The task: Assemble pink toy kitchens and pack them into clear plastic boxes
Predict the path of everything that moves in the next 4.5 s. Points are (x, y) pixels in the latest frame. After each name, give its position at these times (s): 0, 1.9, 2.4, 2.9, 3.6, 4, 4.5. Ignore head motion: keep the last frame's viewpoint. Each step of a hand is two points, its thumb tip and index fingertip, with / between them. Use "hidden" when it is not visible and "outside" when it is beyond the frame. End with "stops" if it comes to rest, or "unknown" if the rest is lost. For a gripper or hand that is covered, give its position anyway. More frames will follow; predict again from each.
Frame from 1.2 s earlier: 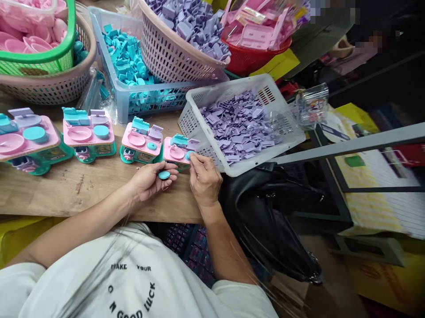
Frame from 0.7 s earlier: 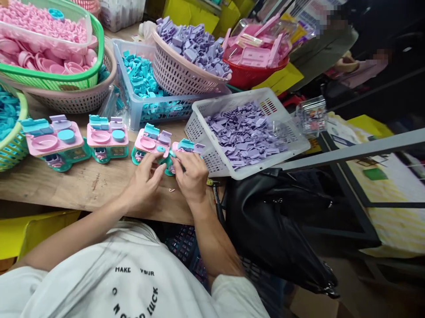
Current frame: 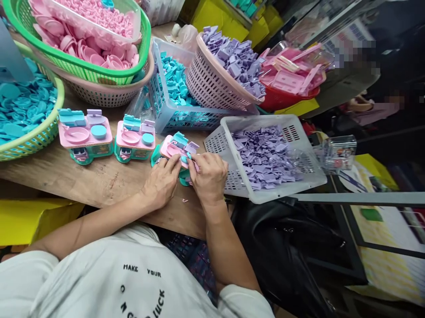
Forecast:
pink and teal toy kitchen: (187, 174) (187, 174) (187, 174) (187, 174) (187, 174) (187, 174) (210, 174)
clear plastic box cover: hidden hidden outside (223, 208) (209, 199) (215, 211) (212, 217)
left hand: (174, 177)/(181, 161) outside unknown
right hand: (189, 159)/(188, 159) outside outside (209, 215)/(214, 197) (202, 205)/(214, 187) (204, 225)/(220, 194) (204, 222)/(226, 203)

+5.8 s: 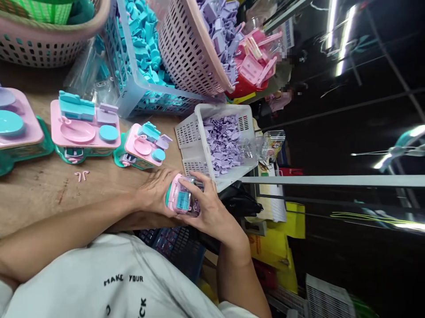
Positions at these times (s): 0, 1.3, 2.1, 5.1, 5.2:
pink and teal toy kitchen: (179, 194) (178, 195) (178, 194) (173, 136) (173, 136)
clear plastic box cover: (189, 196) (189, 199) (189, 198) (184, 130) (184, 130)
clear plastic box cover: hidden hidden hidden (198, 257) (198, 242)
left hand: (178, 214)/(183, 176) (175, 213)/(179, 181) (173, 213)/(180, 180) (187, 247)/(193, 232) (184, 226)/(194, 213)
right hand: (177, 213)/(178, 179) (178, 212)/(185, 176) (178, 212)/(181, 182) (231, 257)/(174, 190) (223, 252)/(183, 191)

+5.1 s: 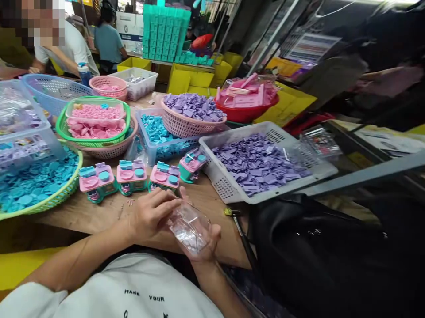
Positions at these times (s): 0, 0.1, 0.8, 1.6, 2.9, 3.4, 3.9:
pink and teal toy kitchen: (164, 178) (164, 178) (174, 210) (191, 211) (187, 211) stops
clear plastic box cover: (190, 230) (200, 230) (201, 223) (194, 208) (196, 209) stops
small teal round lid: (173, 179) (173, 179) (181, 197) hidden hidden hidden hidden
left hand: (169, 209)/(175, 204) (182, 213)/(188, 204) (178, 233)/(177, 181) (192, 233)/(185, 187) (193, 233)/(186, 190) (194, 232)/(188, 192) (191, 230)/(187, 195)
right hand: (218, 232)/(177, 194) (220, 235)/(189, 198) (193, 226)/(201, 207) (186, 222)/(174, 191) (189, 225)/(174, 194) stops

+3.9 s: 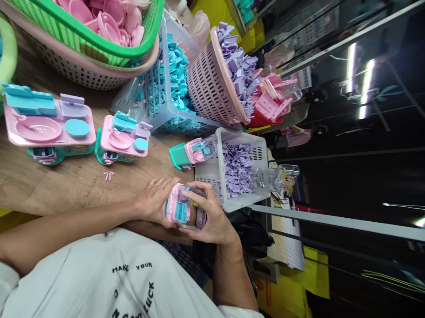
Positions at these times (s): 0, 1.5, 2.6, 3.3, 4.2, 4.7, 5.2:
pink and teal toy kitchen: (177, 205) (169, 174) (157, 143) (163, 137) stops
clear plastic box cover: (192, 208) (170, 169) (165, 136) (170, 131) stops
left hand: (175, 224)/(183, 187) (162, 189)/(178, 175) unknown
right hand: (180, 224)/(181, 193) (170, 192)/(204, 189) (136, 147)/(173, 120) unknown

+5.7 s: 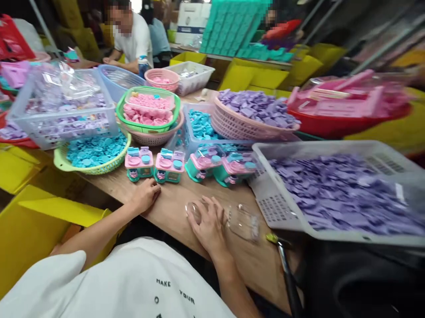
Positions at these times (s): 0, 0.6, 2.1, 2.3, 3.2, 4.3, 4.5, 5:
pink and teal toy kitchen: (169, 166) (169, 166) hidden (186, 190) (197, 195) (202, 201) stops
clear plastic box cover: (197, 213) (210, 215) (214, 209) (215, 209) hidden (196, 191) stops
left hand: (159, 191)/(158, 195) (129, 172)/(131, 168) unknown
right hand: (190, 211)/(192, 204) (201, 221)/(215, 201) (194, 221)/(213, 200) (194, 222)/(215, 200) unknown

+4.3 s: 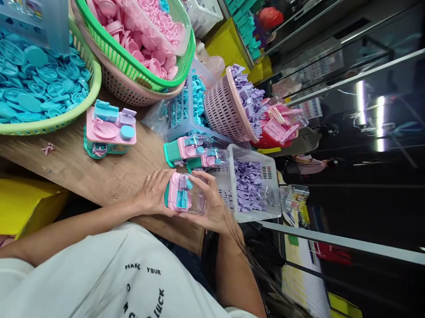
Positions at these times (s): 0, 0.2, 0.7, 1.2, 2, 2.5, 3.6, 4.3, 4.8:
pink and teal toy kitchen: (178, 193) (177, 193) (177, 194) (177, 194) (186, 194) (193, 188) (207, 183) stops
pink and teal toy kitchen: (110, 131) (110, 131) (110, 131) (110, 131) (110, 131) (110, 131) (143, 165) (175, 196) (175, 198)
clear plastic box cover: hidden hidden hidden hidden hidden (200, 201) (170, 218) (184, 198) (187, 199)
clear plastic box cover: (192, 196) (190, 196) (190, 196) (189, 196) (198, 199) (197, 185) (214, 183) stops
left hand: (176, 212)/(178, 173) (175, 211)/(178, 173) (175, 211)/(177, 174) (175, 211)/(178, 174) (177, 210)/(182, 172) (186, 200)/(195, 163) (150, 170)/(140, 134) (171, 217)/(172, 172) (171, 217)/(173, 173)
right hand: (179, 214)/(189, 177) (177, 213)/(186, 176) (178, 212)/(181, 175) (179, 211)/(181, 175) (184, 206)/(195, 181) (215, 218)/(227, 206) (171, 228)/(187, 212) (181, 218)/(186, 192) (180, 220)/(181, 188)

